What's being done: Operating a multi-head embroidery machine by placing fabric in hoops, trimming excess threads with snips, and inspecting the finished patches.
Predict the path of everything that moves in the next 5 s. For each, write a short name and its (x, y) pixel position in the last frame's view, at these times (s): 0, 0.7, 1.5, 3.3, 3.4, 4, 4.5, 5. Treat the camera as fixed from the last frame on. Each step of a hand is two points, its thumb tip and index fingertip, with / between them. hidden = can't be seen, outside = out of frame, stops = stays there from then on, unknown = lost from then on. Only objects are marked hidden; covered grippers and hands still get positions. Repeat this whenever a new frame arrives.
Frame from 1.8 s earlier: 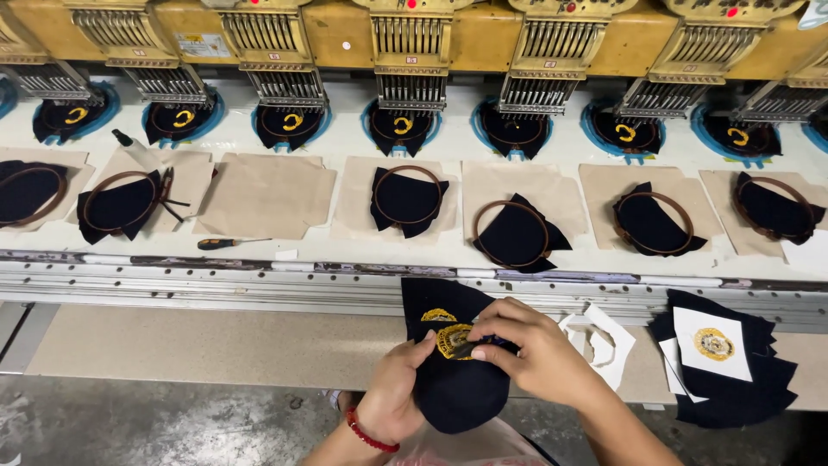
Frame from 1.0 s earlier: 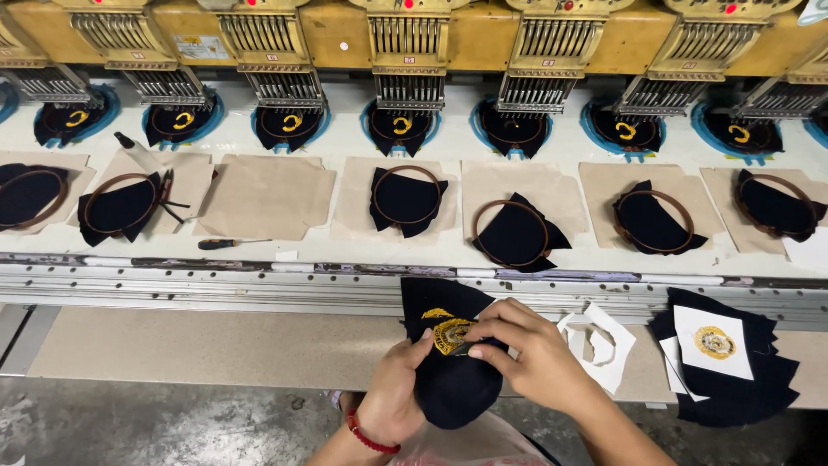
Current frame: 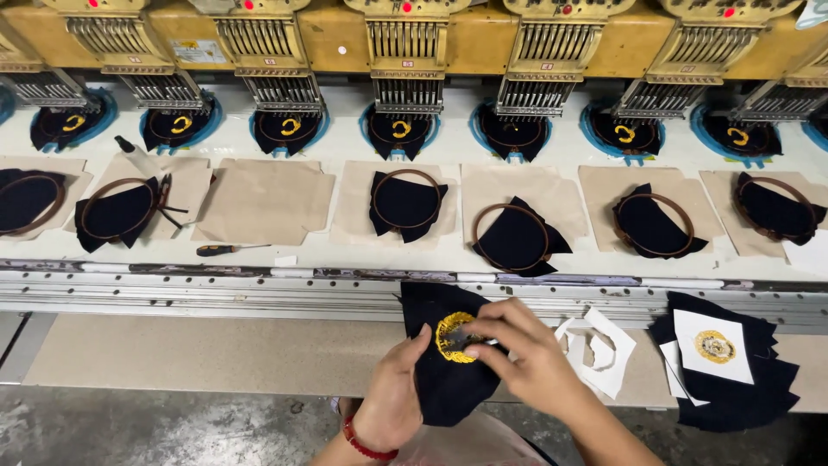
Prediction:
navy fabric panel with gold emblem: hidden hidden (406, 398) hidden hidden (390, 308) (431, 431) (496, 269)
black thread snips: (466, 335) (488, 328) (479, 337) hidden hidden hidden hidden (533, 310)
left hand: (426, 326)/(460, 332) (444, 344)/(460, 338) (411, 369)/(423, 339) unknown
right hand: (470, 348)/(466, 329) (493, 339)/(489, 317) (487, 342)/(482, 327) unknown

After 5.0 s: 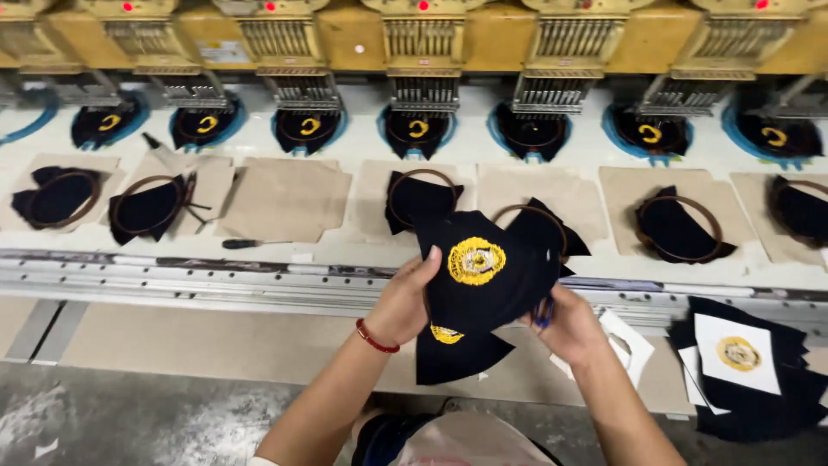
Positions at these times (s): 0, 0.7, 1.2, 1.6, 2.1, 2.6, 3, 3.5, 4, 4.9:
navy fabric panel with gold emblem: (484, 269) (469, 310) (515, 299) stops
navy fabric panel with gold emblem: (741, 359) (741, 359) (741, 359) (742, 353) (707, 307) (486, 313) (466, 320) (457, 326) (473, 355) (475, 371)
black thread snips: (543, 311) (512, 326) (623, 344) (721, 360) (636, 345) (524, 324) (610, 318) (614, 319) (579, 325) (502, 338)
white backing sheet: (736, 353) (736, 353) (736, 353) (735, 342) (734, 293) (519, 304) (574, 301) (597, 319) stops
left hand: (446, 245)/(467, 247) (441, 327)/(424, 286) (409, 327)/(383, 294) (412, 320)/(396, 289) (467, 338)/(466, 303) (469, 318)/(473, 335) (431, 318)/(435, 315) (430, 313)/(442, 312) (454, 329)/(458, 343) (462, 336)/(463, 353)
right hand: (543, 276)/(538, 290) (487, 341)/(492, 319) (625, 350)/(635, 328) (694, 352)/(730, 360) (692, 323)/(693, 322) (498, 316)/(504, 334) (592, 308)/(596, 324) (586, 315)/(593, 288) (485, 333)/(488, 329) (504, 346)/(488, 326)

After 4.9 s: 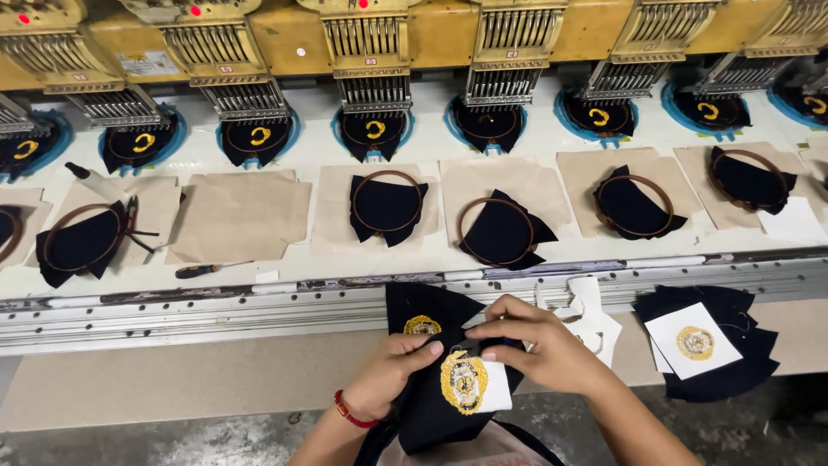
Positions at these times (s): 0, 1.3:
navy fabric panel with gold emblem: (458, 383) (420, 327)
black thread snips: (481, 344) (477, 307)
left hand: (442, 345)/(444, 363) (386, 294)/(401, 296)
right hand: (485, 353)/(467, 334) (469, 320)/(464, 293)

